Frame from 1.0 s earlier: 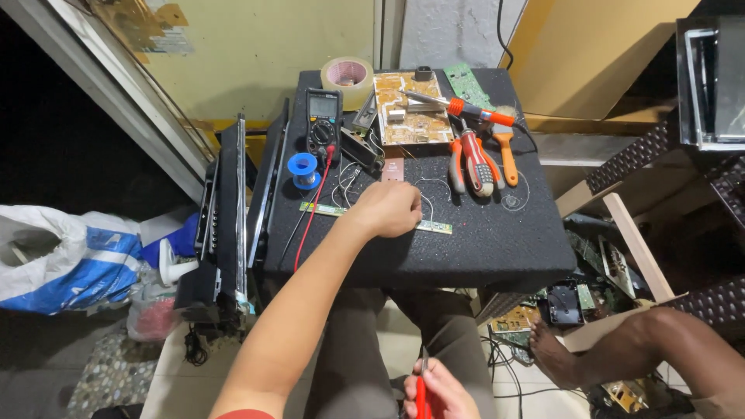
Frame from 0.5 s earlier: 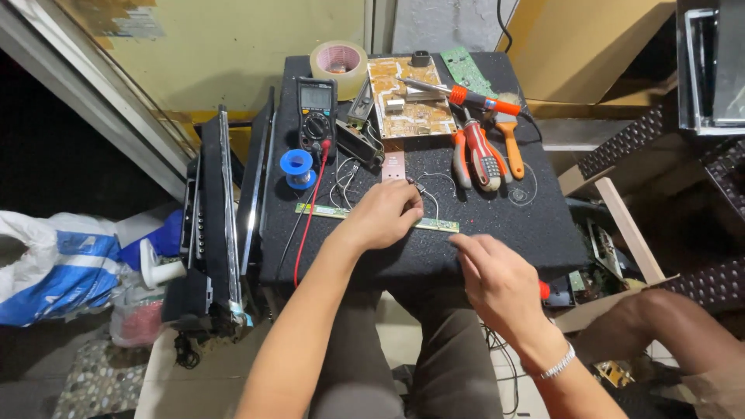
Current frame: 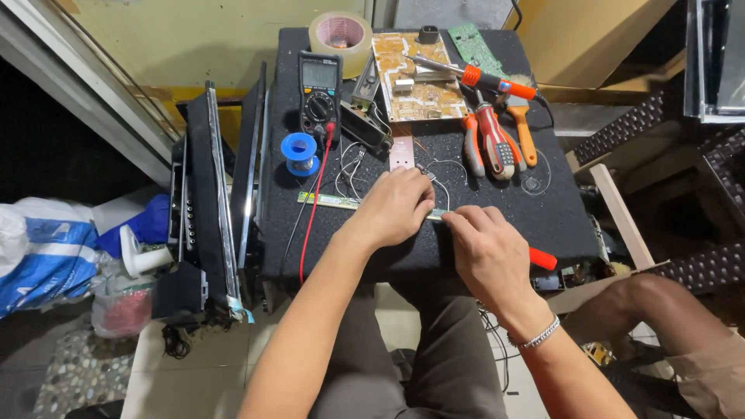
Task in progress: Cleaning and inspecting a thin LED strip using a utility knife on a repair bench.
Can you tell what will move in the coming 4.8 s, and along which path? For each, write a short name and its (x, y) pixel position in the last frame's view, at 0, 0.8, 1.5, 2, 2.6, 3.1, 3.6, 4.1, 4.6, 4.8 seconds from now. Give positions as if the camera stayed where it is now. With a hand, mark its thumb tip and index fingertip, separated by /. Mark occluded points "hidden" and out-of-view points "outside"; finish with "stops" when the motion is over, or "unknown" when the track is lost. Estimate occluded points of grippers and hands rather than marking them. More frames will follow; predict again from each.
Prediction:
left hand: (434, 205)/(426, 202) (436, 207)/(427, 204) (435, 206)/(427, 202) (436, 204)/(428, 200) (438, 201)/(429, 196) (439, 198)/(433, 193) (444, 169)/(453, 178) (454, 160)/(450, 178) (454, 155)/(450, 172) (453, 154)/(448, 170)

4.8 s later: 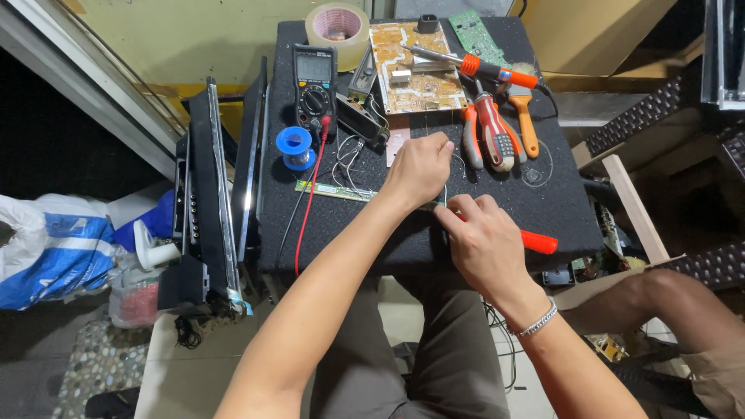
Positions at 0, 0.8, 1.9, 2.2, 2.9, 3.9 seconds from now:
left hand: (449, 144)/(445, 160) (441, 146)/(439, 163) (437, 143)/(439, 160) (437, 143)/(439, 160) (446, 139)/(442, 156) (425, 117)/(426, 133)

